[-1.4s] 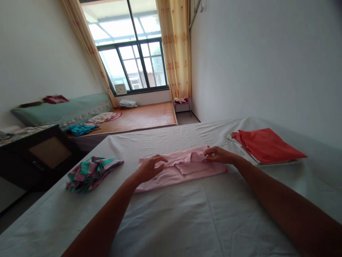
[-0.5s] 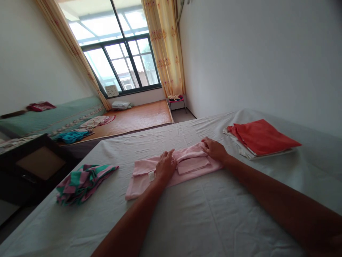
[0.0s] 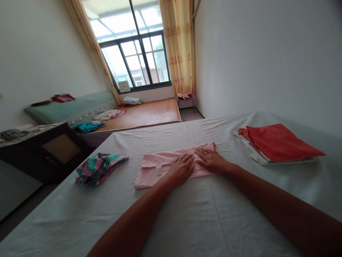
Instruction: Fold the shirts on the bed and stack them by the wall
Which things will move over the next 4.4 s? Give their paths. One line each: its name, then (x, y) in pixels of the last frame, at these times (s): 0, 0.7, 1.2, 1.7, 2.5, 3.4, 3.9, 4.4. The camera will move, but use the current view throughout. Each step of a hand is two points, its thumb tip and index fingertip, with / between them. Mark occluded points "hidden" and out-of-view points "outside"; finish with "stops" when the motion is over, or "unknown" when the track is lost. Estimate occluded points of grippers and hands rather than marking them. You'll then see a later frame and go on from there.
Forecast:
pink shirt: (176, 165) (176, 167) (180, 166) (194, 163) (210, 161) (204, 159) (270, 120) (284, 138)
left hand: (194, 168)/(196, 158) (153, 166)/(152, 158) (146, 165)/(142, 164) (167, 153)/(167, 152) (204, 145)/(204, 145) (191, 164)/(190, 154) (189, 164)/(188, 155) (189, 168)/(190, 161)
right hand: (196, 161)/(194, 152) (197, 161)/(194, 152) (207, 145)/(201, 142) (225, 139)/(219, 137) (218, 140)/(211, 135) (209, 152)/(208, 154) (284, 124)/(289, 122) (259, 147)/(257, 138)

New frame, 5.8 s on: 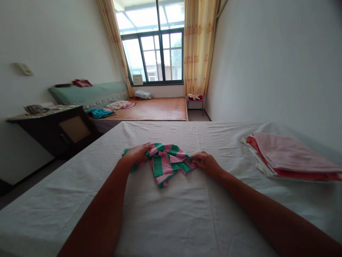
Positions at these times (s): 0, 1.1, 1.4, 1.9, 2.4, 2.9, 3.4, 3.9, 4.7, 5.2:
green and pink striped shirt: (165, 161) (184, 160) (182, 167) (180, 171) (177, 165) (177, 167) (178, 166) (178, 166) (184, 170) (183, 170)
left hand: (149, 159)/(153, 150) (168, 157)/(177, 151) (147, 157)/(156, 161) (152, 151)/(157, 143) (150, 123)/(152, 122) (140, 144)/(140, 140) (137, 146)/(138, 141) (137, 146)/(139, 141) (140, 162)/(145, 158) (141, 163)/(145, 160)
right hand: (193, 162)/(189, 156) (198, 171)/(192, 168) (212, 199)/(204, 200) (202, 152)/(201, 138) (201, 122)/(203, 122) (193, 150)/(194, 143) (193, 149)/(193, 143) (194, 154)/(192, 145) (215, 169)/(211, 173) (220, 163)/(215, 164)

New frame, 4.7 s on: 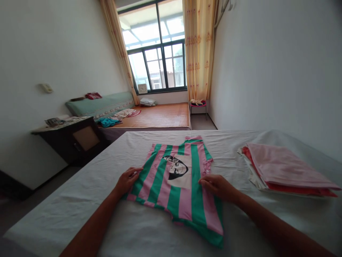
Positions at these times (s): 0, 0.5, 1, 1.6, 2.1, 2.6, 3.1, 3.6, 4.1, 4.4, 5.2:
green and pink striped shirt: (179, 181) (179, 181) (179, 180) (179, 180) (177, 176) (172, 167) (169, 170) (173, 179) (176, 166) stops
left hand: (138, 174)/(143, 170) (139, 175)/(143, 171) (139, 161)/(142, 160) (152, 145)/(153, 142) (177, 228)/(188, 218) (175, 173)/(179, 173) (126, 202)/(138, 197) (123, 192)/(128, 190) (141, 163)/(143, 159) (142, 166)/(146, 161) (154, 165)/(159, 163)
right hand: (203, 183)/(201, 186) (210, 176)/(207, 177) (211, 172)/(210, 172) (211, 167)/(211, 170) (205, 158)/(203, 152) (198, 176)/(196, 163) (199, 176)/(191, 174) (210, 232)/(208, 230) (204, 161)/(211, 156) (203, 166)/(201, 156) (205, 165)/(199, 161)

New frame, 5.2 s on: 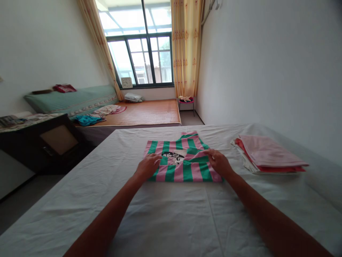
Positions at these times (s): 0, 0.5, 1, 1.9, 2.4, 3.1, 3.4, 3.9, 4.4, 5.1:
green and pink striped shirt: (181, 160) (176, 159) (177, 161) (177, 165) (175, 165) (178, 165) (179, 163) (181, 161) stops
left hand: (160, 162)/(163, 159) (183, 153)/(187, 150) (183, 164)/(186, 157) (154, 150)/(155, 142) (148, 156)/(153, 153) (148, 151)/(152, 148) (166, 152)/(169, 150) (186, 152)/(187, 145) (185, 162)/(190, 165) (187, 170)/(189, 170)
right hand: (209, 157)/(203, 154) (204, 164)/(197, 159) (199, 147)/(198, 148) (198, 149)/(199, 149) (202, 175)/(195, 172) (203, 141)/(203, 141) (202, 145)/(203, 145) (205, 150)/(202, 144) (211, 155)/(206, 155) (210, 173)/(202, 170)

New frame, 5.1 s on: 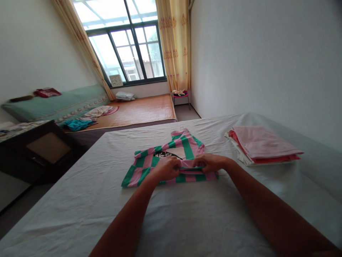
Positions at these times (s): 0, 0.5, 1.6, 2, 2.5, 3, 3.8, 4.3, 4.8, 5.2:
green and pink striped shirt: (172, 161) (172, 163) (169, 163) (169, 171) (170, 169) (170, 169) (168, 169) (168, 170) (167, 169) (186, 167)
left hand: (179, 172)/(181, 171) (165, 156)/(165, 157) (135, 153)/(139, 151) (131, 169)/(139, 168) (166, 173)/(171, 162) (174, 157)/(175, 154) (158, 163)/(158, 155) (140, 160)/(138, 160) (134, 164)/(135, 164) (173, 151)/(173, 151)
right hand: (203, 172)/(194, 169) (197, 158)/(200, 161) (186, 122)/(186, 120) (204, 174)/(198, 173) (198, 150)/(198, 152) (198, 156)/(198, 145) (186, 172)/(183, 160) (186, 171)/(183, 160) (186, 171)/(183, 160) (214, 142)/(209, 143)

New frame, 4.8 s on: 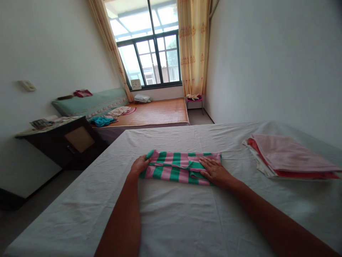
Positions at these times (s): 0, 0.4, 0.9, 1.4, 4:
green and pink striped shirt: (181, 168) (201, 168) (209, 168) (205, 166) (285, 147)
left hand: (151, 160)/(151, 160) (189, 151)/(188, 151) (198, 142)/(198, 140) (186, 151)/(186, 146) (187, 154)/(188, 150)
right hand: (200, 173)/(197, 162) (231, 147)/(225, 147) (236, 145)/(228, 144) (224, 155)/(220, 148) (303, 150)/(328, 145)

